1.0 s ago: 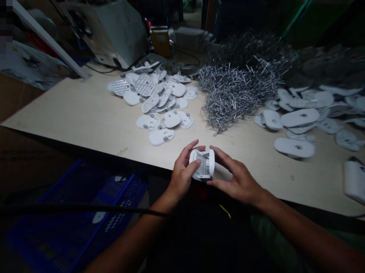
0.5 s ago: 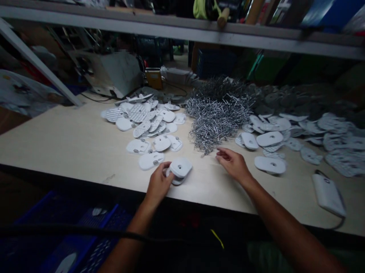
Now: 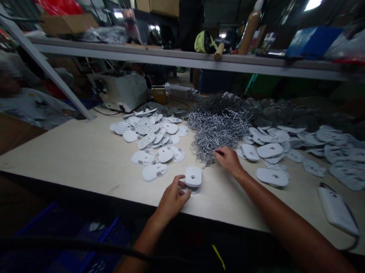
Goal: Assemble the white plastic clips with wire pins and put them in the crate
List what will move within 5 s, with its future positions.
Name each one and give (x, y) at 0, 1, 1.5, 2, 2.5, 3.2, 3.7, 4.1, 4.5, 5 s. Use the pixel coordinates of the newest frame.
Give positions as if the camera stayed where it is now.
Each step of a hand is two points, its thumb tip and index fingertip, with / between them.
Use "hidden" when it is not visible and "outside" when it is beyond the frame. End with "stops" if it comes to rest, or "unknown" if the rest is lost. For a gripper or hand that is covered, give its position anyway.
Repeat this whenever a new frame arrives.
bent wire spring pin: hidden hidden hidden hidden hidden (222, 153) (224, 150) (219, 153) (225, 152) (234, 160)
left hand: (190, 190)/(186, 178) (176, 182)/(177, 180) (176, 184)/(177, 182) stops
right hand: (214, 152)/(214, 152) (215, 144)/(214, 144) (218, 144)/(219, 145) (218, 142)/(220, 142) (221, 143)/(223, 144) (221, 147)/(223, 148) (221, 144)/(224, 145) (218, 148)/(219, 149) (222, 152)/(222, 152) (232, 161)/(232, 161)

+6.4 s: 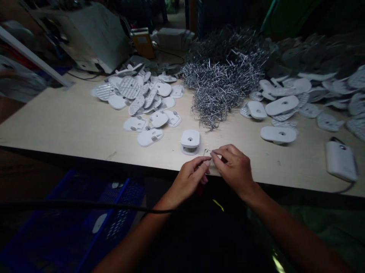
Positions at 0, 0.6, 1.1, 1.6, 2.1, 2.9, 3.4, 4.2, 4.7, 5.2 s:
white plastic clip: (190, 141) (190, 141) (190, 141) (190, 141) (190, 141) (191, 143) (195, 148) (197, 150) (185, 152) (165, 154)
bent wire spring pin: (209, 155) (190, 162) (190, 161) (188, 157) (188, 157) (191, 156) (197, 156) hidden hidden hidden
left hand: (211, 164)/(214, 160) (187, 159)/(187, 164) (188, 158)/(188, 162) (185, 157)/(184, 161) (184, 157)/(185, 151) (187, 156)/(182, 142) (188, 157)/(192, 147) (190, 157)/(192, 149) (182, 152)/(185, 149) (154, 154)/(162, 151)
right hand: (215, 153)/(211, 153) (198, 169)/(192, 167) (194, 159)/(194, 158) (192, 157)/(191, 157) (192, 156)/(195, 155) (194, 152)/(201, 153) (204, 154)/(209, 150) (209, 153)/(204, 146) (212, 157)/(205, 137) (206, 159)/(205, 146)

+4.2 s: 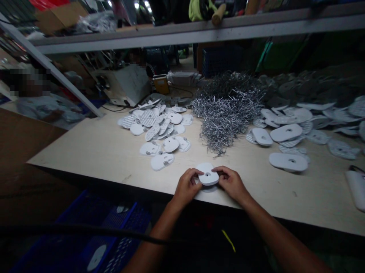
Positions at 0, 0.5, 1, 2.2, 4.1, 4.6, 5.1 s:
white plastic clip: (207, 176) (195, 178) (179, 178) hidden hidden hidden (100, 242)
white ribbed clip half: hidden hidden hidden hidden (130, 130) (126, 137) (124, 148)
left hand: (201, 184)/(202, 175) (193, 179)/(195, 175) (167, 179)/(173, 176) (134, 131)/(131, 130) (123, 128)/(131, 123) (117, 131)/(123, 130) (125, 138)/(131, 138)
right hand: (219, 180)/(213, 173) (222, 187)/(214, 165) (216, 186)/(215, 173) unknown

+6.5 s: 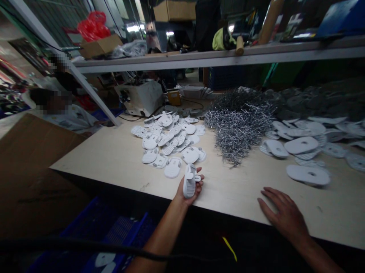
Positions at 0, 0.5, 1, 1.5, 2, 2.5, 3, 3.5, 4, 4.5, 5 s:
white ribbed clip half: (190, 182) (195, 186) (184, 200) (194, 199) (204, 206) (209, 204) (221, 201) (225, 205) (231, 209) (232, 213) (219, 196)
white oval clip half: (307, 175) (307, 175) (306, 172) (270, 162) (287, 178) (285, 181) (265, 202) (248, 204) (250, 212) (249, 215) (223, 189)
left hand: (194, 173)/(200, 168) (202, 180)/(206, 173) (177, 183)/(202, 182) (189, 181)/(213, 180) (206, 188)/(221, 188) (212, 186)/(224, 183) (220, 184)/(229, 180) (229, 194)/(232, 184) (240, 203)/(247, 187) (244, 213)/(243, 189) (221, 188)/(214, 179)
right hand: (262, 201)/(262, 193) (264, 193)/(263, 183) (315, 171)/(331, 165) (284, 163)/(287, 159) (298, 175)/(290, 167) (280, 184)/(290, 164) (279, 215)/(259, 192) (256, 225)/(246, 192) (250, 241)/(258, 197) (249, 250)/(254, 196) (240, 201)/(232, 181)

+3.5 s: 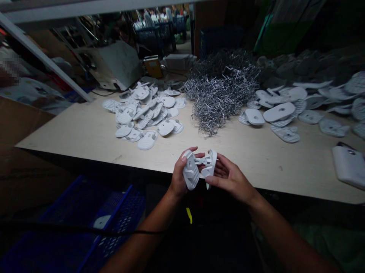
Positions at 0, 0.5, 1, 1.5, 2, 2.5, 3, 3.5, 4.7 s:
white ribbed clip half: (190, 170) (188, 170) (187, 173) (188, 164) (190, 155) stops
white oval clip half: (210, 167) (206, 172) (203, 174) (191, 157) (189, 145) stops
left hand: (186, 156)/(196, 149) (183, 158)/(199, 146) (183, 166)/(193, 147) (187, 154)/(183, 148) (181, 159)/(178, 146) (163, 151)/(164, 148) (165, 154)/(166, 151) (165, 153)/(163, 144) (151, 171)/(153, 166)
right hand: (206, 181)/(206, 155) (196, 194)/(210, 154) (191, 200)/(204, 154) (203, 165)/(195, 146) (214, 125)/(215, 129) (222, 124)/(221, 128) (225, 128)/(223, 129) (228, 132)/(224, 132) (224, 123)/(227, 125)

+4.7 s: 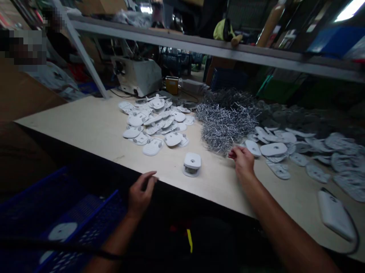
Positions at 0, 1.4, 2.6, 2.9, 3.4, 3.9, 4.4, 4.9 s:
white ribbed clip half: (191, 171) (191, 171) (191, 171) (191, 171) (191, 171) (196, 169) (197, 169) (204, 176)
white oval clip half: (193, 161) (193, 161) (193, 161) (193, 161) (193, 161) (199, 160) (201, 161) (205, 166)
bent wire spring pin: (232, 154) (192, 184) (189, 180) (189, 180) (191, 178) (191, 176) (191, 174) (203, 185)
left hand: (151, 178)/(153, 173) (191, 184)/(191, 189) (186, 179)/(186, 184) (186, 180)/(186, 181) (188, 177)/(187, 171) (189, 175)/(189, 169) (191, 172)/(191, 167) (200, 185)/(199, 177)
right hand: (229, 148)/(230, 150) (195, 194)/(188, 191) (192, 179)/(192, 181) (194, 179)/(193, 180) (197, 179)/(198, 177) (196, 178)/(198, 178) (196, 177)/(198, 177) (207, 185)/(210, 185)

